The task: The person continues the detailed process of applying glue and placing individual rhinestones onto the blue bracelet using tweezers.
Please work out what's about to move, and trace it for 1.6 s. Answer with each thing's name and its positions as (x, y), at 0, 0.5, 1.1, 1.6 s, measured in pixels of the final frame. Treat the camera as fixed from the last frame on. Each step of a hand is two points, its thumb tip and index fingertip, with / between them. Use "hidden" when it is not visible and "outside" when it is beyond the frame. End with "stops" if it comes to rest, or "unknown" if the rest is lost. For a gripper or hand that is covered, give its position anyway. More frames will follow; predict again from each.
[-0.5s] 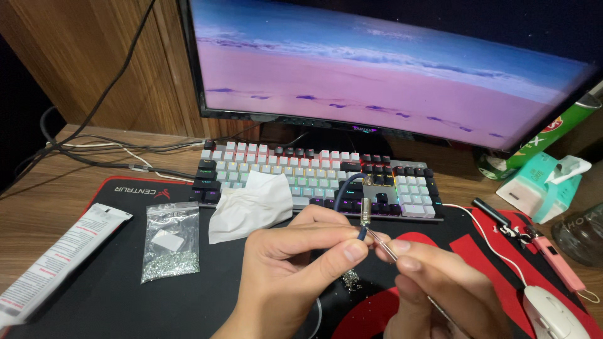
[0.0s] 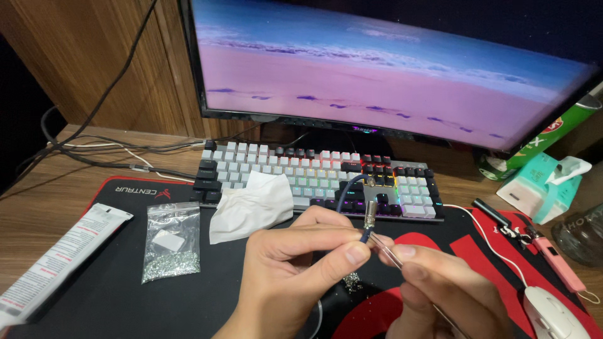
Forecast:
metal tweezers: (416, 282) (428, 273) (430, 277) (434, 280)
right hand: (415, 282)/(407, 269) (432, 273)/(415, 261) (433, 268)/(417, 260) (444, 273)/(429, 266)

